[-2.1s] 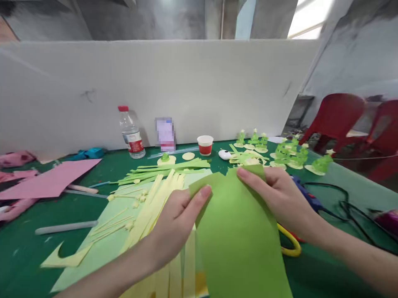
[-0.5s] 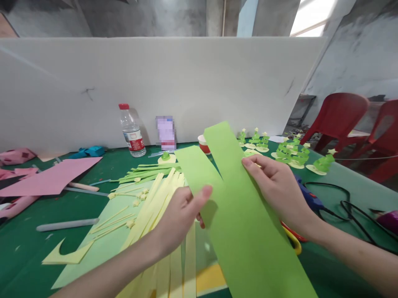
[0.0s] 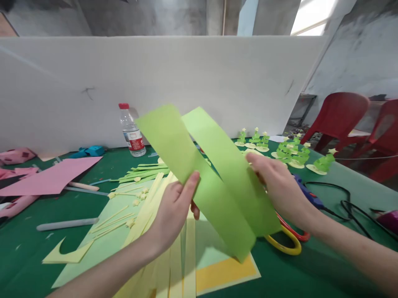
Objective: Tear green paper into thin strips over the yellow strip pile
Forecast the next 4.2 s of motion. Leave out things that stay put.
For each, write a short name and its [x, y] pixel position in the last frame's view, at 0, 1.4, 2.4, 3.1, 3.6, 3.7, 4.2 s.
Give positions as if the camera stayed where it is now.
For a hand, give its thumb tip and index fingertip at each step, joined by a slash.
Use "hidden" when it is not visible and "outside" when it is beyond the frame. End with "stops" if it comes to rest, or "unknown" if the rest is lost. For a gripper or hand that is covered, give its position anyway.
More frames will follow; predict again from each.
wide green paper strip: [202, 178] [209, 192] [172, 156] [190, 176] [266, 180] [279, 182] [187, 230]
wide green paper strip: [233, 170] [246, 183] [269, 152] [177, 250] stops
left hand: [201, 173]/[203, 209] [200, 179]/[195, 211] [168, 155]/[183, 182] [193, 170]/[206, 183] [197, 262]/outside outside/[218, 296] [219, 218]/[243, 201]
right hand: [243, 154]/[250, 179] [244, 152]/[256, 178] [287, 138]/[271, 143] [212, 184]/[207, 236] [252, 146]/[247, 151] [252, 146]/[249, 149] [224, 185]/[229, 194]

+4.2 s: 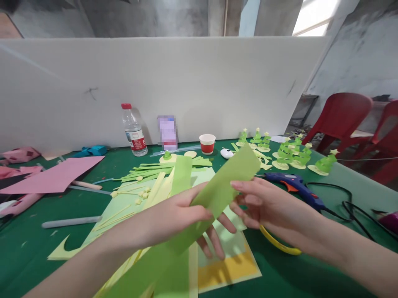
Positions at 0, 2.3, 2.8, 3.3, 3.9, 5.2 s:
wide green paper strip: [190, 228] [209, 256] [208, 259] [212, 263] [216, 268] [231, 267]
left hand: [221, 217]/[244, 200] [239, 212]/[215, 225] [242, 212]/[215, 225] [245, 215]/[221, 227] [251, 229]/[224, 237] [255, 230]/[239, 246]

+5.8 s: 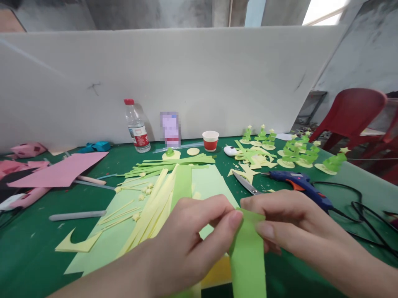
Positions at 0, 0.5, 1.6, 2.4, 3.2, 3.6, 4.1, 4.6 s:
wide green paper strip: [248, 263] [230, 248] [203, 259] [215, 243] [213, 239] [230, 220] [229, 216] [225, 210]
left hand: [238, 216]/[220, 246] [235, 194]/[244, 223] [250, 226]/[241, 257] [234, 224]/[227, 239] [251, 214]/[252, 233] [250, 215]/[261, 241] [243, 211]/[263, 242] [245, 218]/[247, 229]
right hand: [250, 228]/[280, 250] [240, 195]/[251, 213] [238, 211]/[245, 220] [254, 168]/[253, 182] [233, 196]/[247, 204] [250, 164]/[271, 178] [246, 166]/[261, 178] [226, 202]/[227, 211]

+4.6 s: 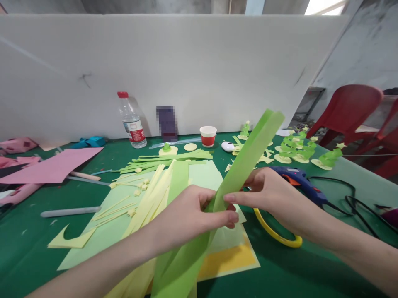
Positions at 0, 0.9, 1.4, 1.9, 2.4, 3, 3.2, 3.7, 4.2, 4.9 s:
wide green paper strip: [221, 205] [239, 183] [226, 188] [288, 126] [261, 144] [255, 155] [239, 178] [227, 215] [223, 206] [228, 221]
left hand: [241, 213]/[243, 225] [246, 212]/[250, 232] [237, 206]/[242, 231] [215, 191]/[215, 205] [232, 199]/[232, 213] [240, 219]/[243, 243] [244, 236]/[242, 238] [245, 222]/[246, 261] [242, 211]/[244, 242] unknown
right hand: [223, 198]/[223, 206] [255, 162]/[279, 165] [219, 206]/[220, 208] [260, 146]/[288, 157] [224, 192]/[224, 190] [261, 142]/[260, 145] [243, 161]/[253, 174] [263, 135]/[267, 140] [219, 183]/[213, 199] [249, 152]/[252, 174]

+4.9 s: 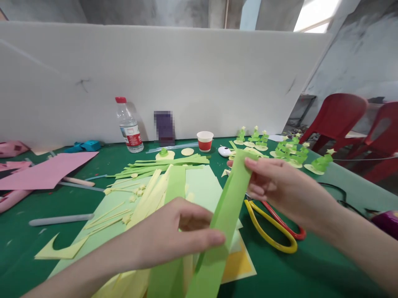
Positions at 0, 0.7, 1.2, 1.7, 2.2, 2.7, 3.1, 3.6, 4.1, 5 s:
wide green paper strip: [223, 228] [209, 254] [207, 244] [216, 245] [211, 239] [223, 242] [248, 228] [238, 240] [243, 251] [253, 293]
right hand: [243, 159]/[246, 180] [221, 197]/[237, 214] [214, 221]/[228, 229] [223, 214]/[248, 216] [221, 189]/[227, 198] [209, 181]/[213, 190] [203, 212]/[208, 219] [223, 233]/[227, 239] [218, 248]/[224, 256] [231, 284]/[259, 288]

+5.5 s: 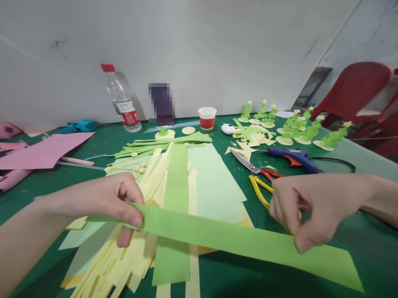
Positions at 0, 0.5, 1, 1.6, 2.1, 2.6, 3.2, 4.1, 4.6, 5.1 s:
wide green paper strip: [230, 238] [207, 217] [253, 223] [218, 207] [212, 208] [211, 215] [242, 219] [231, 204] [245, 202] [229, 206]
left hand: [148, 224]/[137, 250] [187, 228]/[177, 259] [220, 232]/[215, 217] [204, 205]/[216, 214] [199, 204]/[211, 210] [204, 211]/[210, 223] [191, 198]/[196, 207] [203, 199]/[212, 205] [193, 194]/[197, 200] [205, 193]/[211, 195]

